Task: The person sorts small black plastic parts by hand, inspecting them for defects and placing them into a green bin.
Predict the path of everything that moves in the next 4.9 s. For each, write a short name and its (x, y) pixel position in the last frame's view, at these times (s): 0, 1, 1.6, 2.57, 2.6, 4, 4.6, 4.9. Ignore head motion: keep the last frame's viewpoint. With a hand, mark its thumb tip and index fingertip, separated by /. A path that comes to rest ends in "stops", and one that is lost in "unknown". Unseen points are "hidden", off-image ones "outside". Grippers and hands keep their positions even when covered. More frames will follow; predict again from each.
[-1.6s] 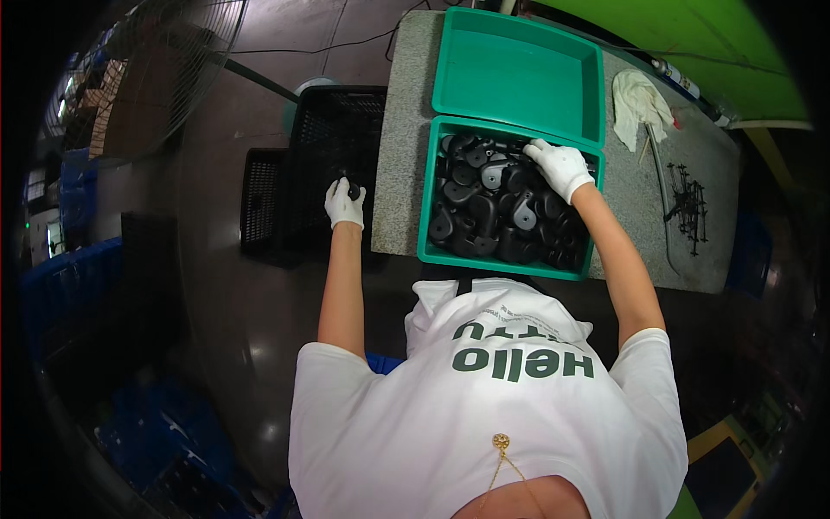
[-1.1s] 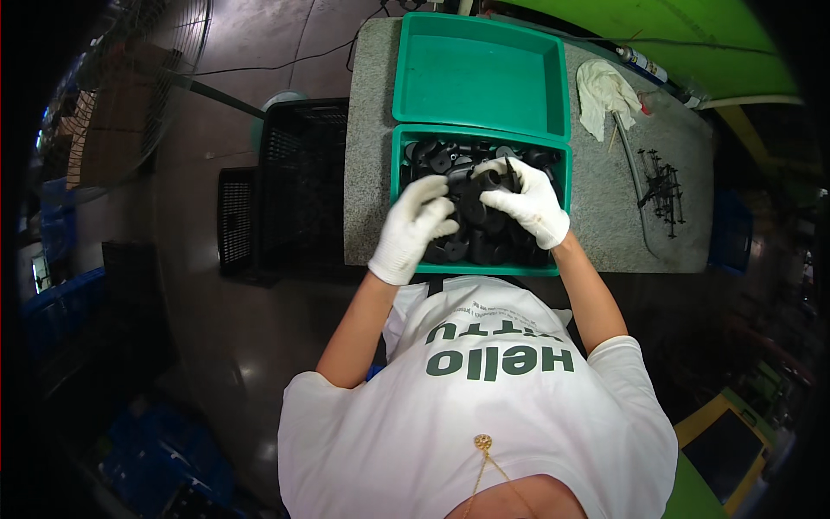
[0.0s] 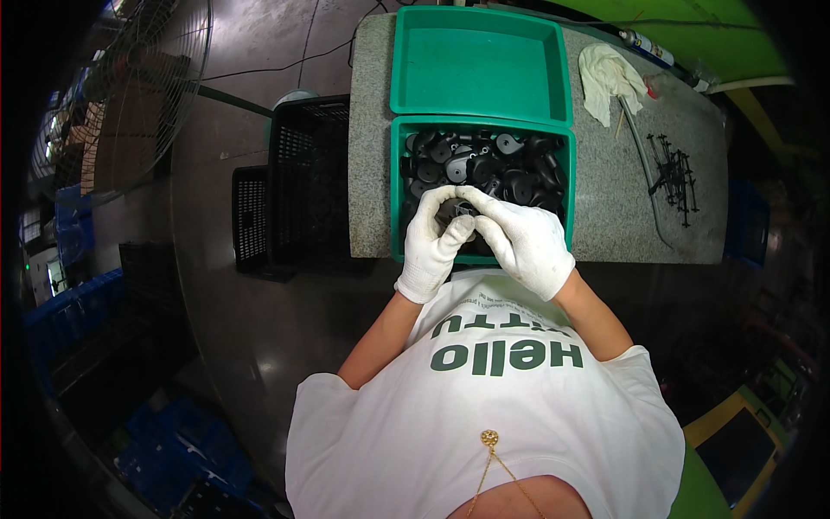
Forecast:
black plastic part: (455, 213) (331, 198) hidden hidden hidden hidden hidden hidden
black plastic part: hidden (542, 153) (530, 152) (460, 216) (459, 216) (328, 190) hidden hidden
black plastic part: hidden hidden hidden hidden hidden hidden (471, 201) (454, 207)
thin black trimming knife: hidden hidden (565, 142) hidden hidden (579, 158) (505, 183) (479, 201)
left hand: (471, 216)/(463, 191) (309, 191)/(314, 185) (341, 172)/(320, 159) (469, 225)/(462, 194) (469, 227)/(462, 195) (325, 182)/(319, 178) (478, 219)/(464, 183) (463, 210)/(455, 186)
right hand: (480, 222)/(467, 189) (546, 152)/(549, 141) (543, 147)/(548, 139) (480, 224)/(469, 188) (480, 224)/(469, 188) (531, 154)/(524, 141) (478, 200)/(483, 191) (489, 214)/(481, 188)

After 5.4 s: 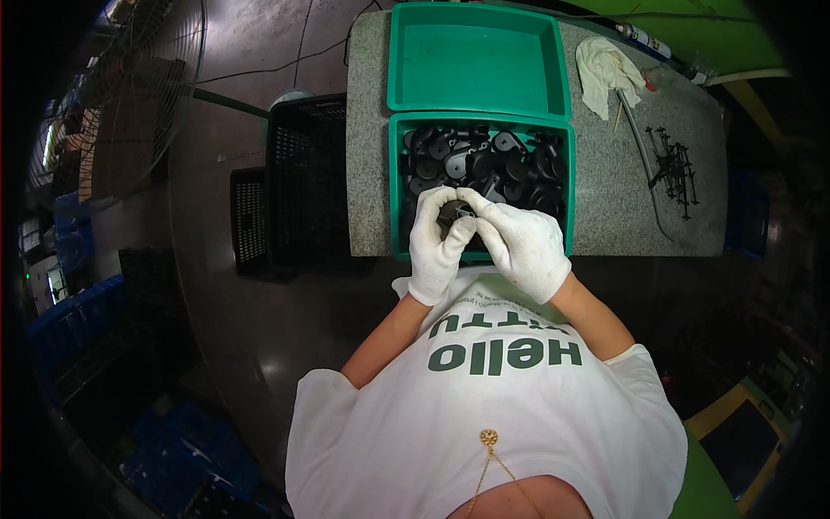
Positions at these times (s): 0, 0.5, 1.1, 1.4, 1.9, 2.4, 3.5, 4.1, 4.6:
black plastic part: (454, 214) (431, 204) (320, 187) hidden hidden hidden hidden hidden hidden
black plastic part: (482, 165) (482, 165) (484, 163) (478, 154) (475, 145) (469, 175) (462, 192) (458, 205) (451, 212)
thin black trimming knife: hidden hidden hidden hidden (507, 132) (523, 232) hidden hidden hidden
left hand: (473, 220)/(458, 197) (436, 202)/(433, 192) (312, 183)/(308, 181) (314, 172)/(312, 174) (430, 181)/(424, 157) (458, 187)/(446, 148) (464, 199)/(458, 174) (469, 208)/(461, 184) (469, 216)/(455, 191)
right hand: (480, 225)/(466, 190) (482, 202)/(479, 181) (492, 167)/(490, 146) (487, 162)/(490, 147) (499, 139)/(477, 142) (496, 160)/(468, 181) (486, 206)/(474, 168) (483, 219)/(470, 179) (481, 223)/(466, 189)

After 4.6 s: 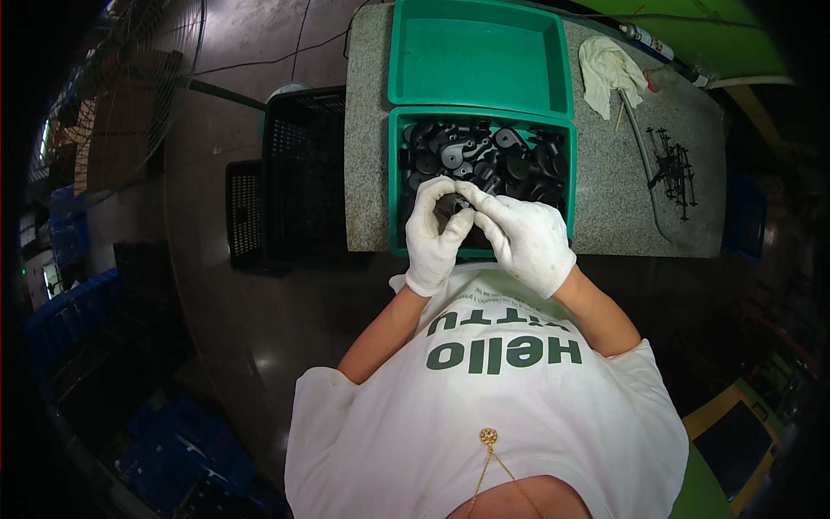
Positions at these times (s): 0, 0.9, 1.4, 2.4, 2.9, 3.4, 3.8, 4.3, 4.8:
black plastic part: hidden (422, 140) (443, 180) (450, 203) (445, 201) (330, 173) hidden hidden hidden
black plastic part: hidden hidden hidden hidden hidden (470, 144) (456, 153) (448, 182) (457, 195)
left hand: (469, 212)/(456, 187) (323, 178)/(314, 176) (452, 191)/(439, 160) (463, 202)/(455, 180) (453, 201)/(446, 183) (321, 170)/(314, 170) (431, 169)/(419, 150) (457, 186)/(456, 169) (463, 198)/(459, 172)
right hand: (481, 219)/(467, 185) (427, 153)/(432, 143) (454, 177)/(458, 178) (477, 218)/(462, 182) (474, 212)/(464, 179) (476, 153)/(467, 134) (470, 147)/(464, 130) (464, 188)/(455, 166) (485, 205)/(471, 166)

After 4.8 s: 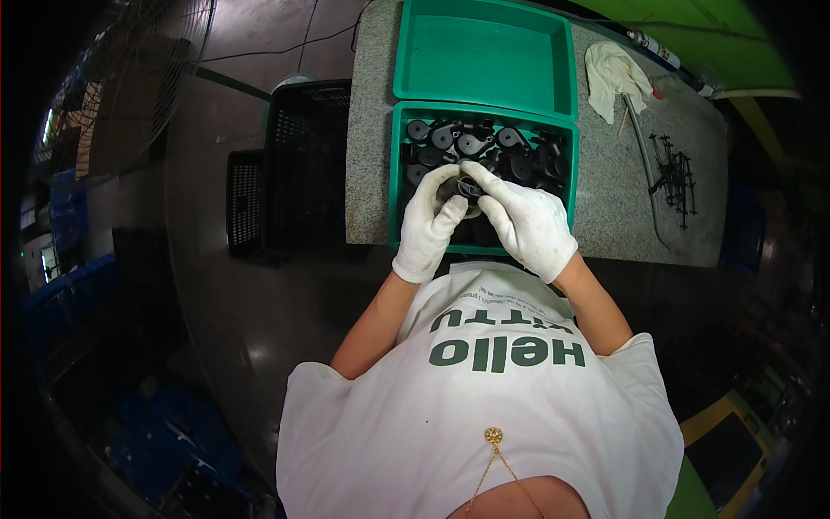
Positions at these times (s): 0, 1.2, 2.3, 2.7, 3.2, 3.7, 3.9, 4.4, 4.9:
black plastic part: hidden (517, 166) (494, 159) (468, 156) (464, 178) (459, 185) (459, 186) (334, 181) hidden
left hand: (463, 193)/(461, 168) (312, 170)/(314, 170) (498, 170)/(494, 143) (484, 165)/(479, 137) (470, 184)/(464, 152) (473, 187)/(464, 164) (470, 186)/(463, 164) (306, 170)/(327, 168) (323, 162)/(325, 157)
right hand: (486, 201)/(473, 161) (514, 180)/(514, 151) (502, 149)/(496, 154) (510, 157)/(509, 133) (487, 189)/(474, 152) (482, 199)/(466, 163) (481, 198)/(467, 164) (476, 135)/(466, 122) (469, 138)/(457, 128)

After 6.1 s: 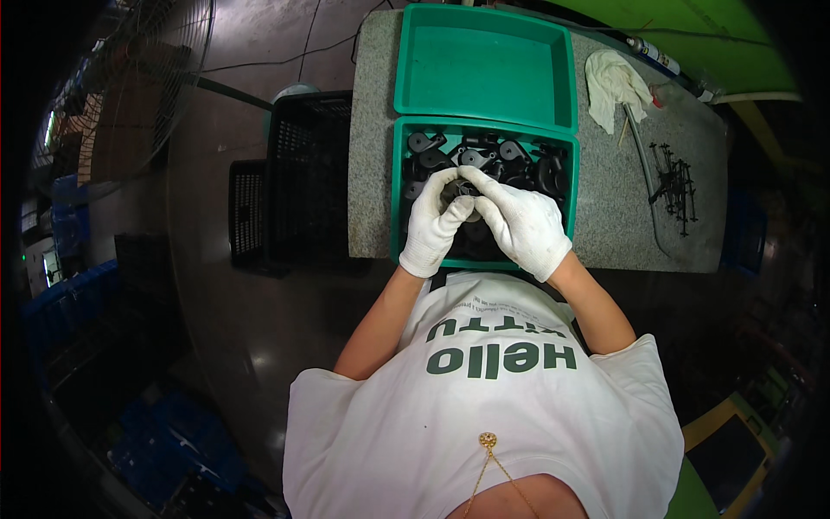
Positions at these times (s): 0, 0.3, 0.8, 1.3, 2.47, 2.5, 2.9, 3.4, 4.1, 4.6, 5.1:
black plastic part: hidden hidden hidden (483, 156) (455, 202) (455, 202) (458, 203) (452, 213) (325, 187) hidden hidden
black plastic part: hidden hidden hidden hidden hidden hidden hidden hidden (453, 163) (441, 171) (443, 191)
left hand: (469, 198)/(465, 172) (467, 204)/(461, 183) (455, 204)/(448, 182) (320, 174)/(314, 176) (460, 201)/(458, 178) (458, 201)/(458, 179) (456, 206)/(457, 181) (468, 214)/(460, 196) (315, 179)/(314, 177) (431, 180)/(425, 160) (452, 190)/(448, 169)
right hand: (480, 203)/(470, 169) (477, 212)/(463, 178) (480, 198)/(470, 171) (497, 161)/(484, 150) (486, 207)/(471, 173) (486, 207)/(471, 174) (483, 211)/(465, 177) (475, 220)/(459, 191) (449, 170)/(458, 153) (461, 175)/(458, 152) (467, 197)/(457, 168)

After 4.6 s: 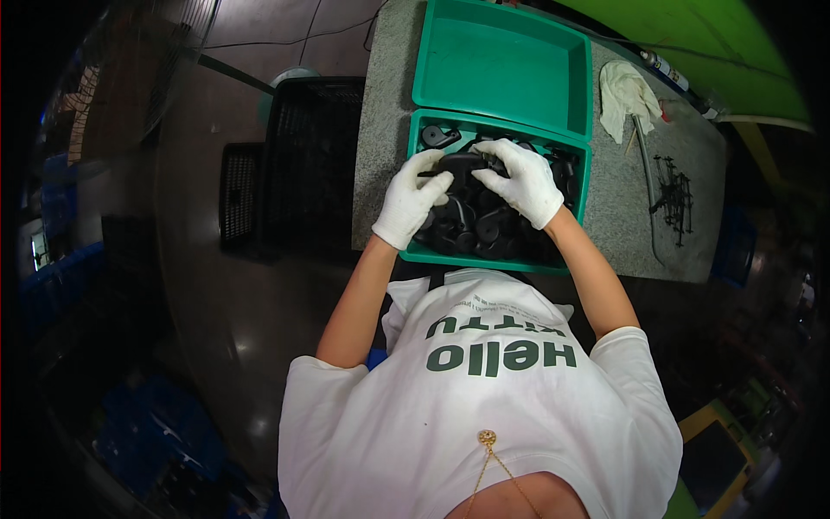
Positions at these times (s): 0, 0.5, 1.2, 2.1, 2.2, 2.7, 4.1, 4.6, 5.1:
black plastic part: (459, 167) (465, 189) (463, 197) hidden hidden hidden hidden hidden hidden
black plastic part: hidden hidden hidden (505, 181) (500, 174) (493, 199) (467, 212) (323, 177) hidden
black plastic part: (436, 135) (436, 135) (436, 135) (436, 135) (436, 135) (436, 135) (436, 135) (439, 137) (444, 169)
left hand: (449, 176)/(442, 155) (475, 189)/(468, 167) (475, 200)/(463, 177) (360, 165)/(351, 156) (431, 181)/(433, 168) (488, 204)/(487, 196) (484, 214)/(469, 191) (319, 167)/(310, 167) (439, 188)/(422, 160)
right hand: (481, 173)/(479, 150) (490, 198)/(481, 167) (485, 206)/(475, 176) (508, 188)/(503, 168) (504, 191)/(498, 172) (519, 211)/(513, 206) (490, 220)/(479, 190) (464, 146)/(452, 137) (468, 172)/(475, 159)

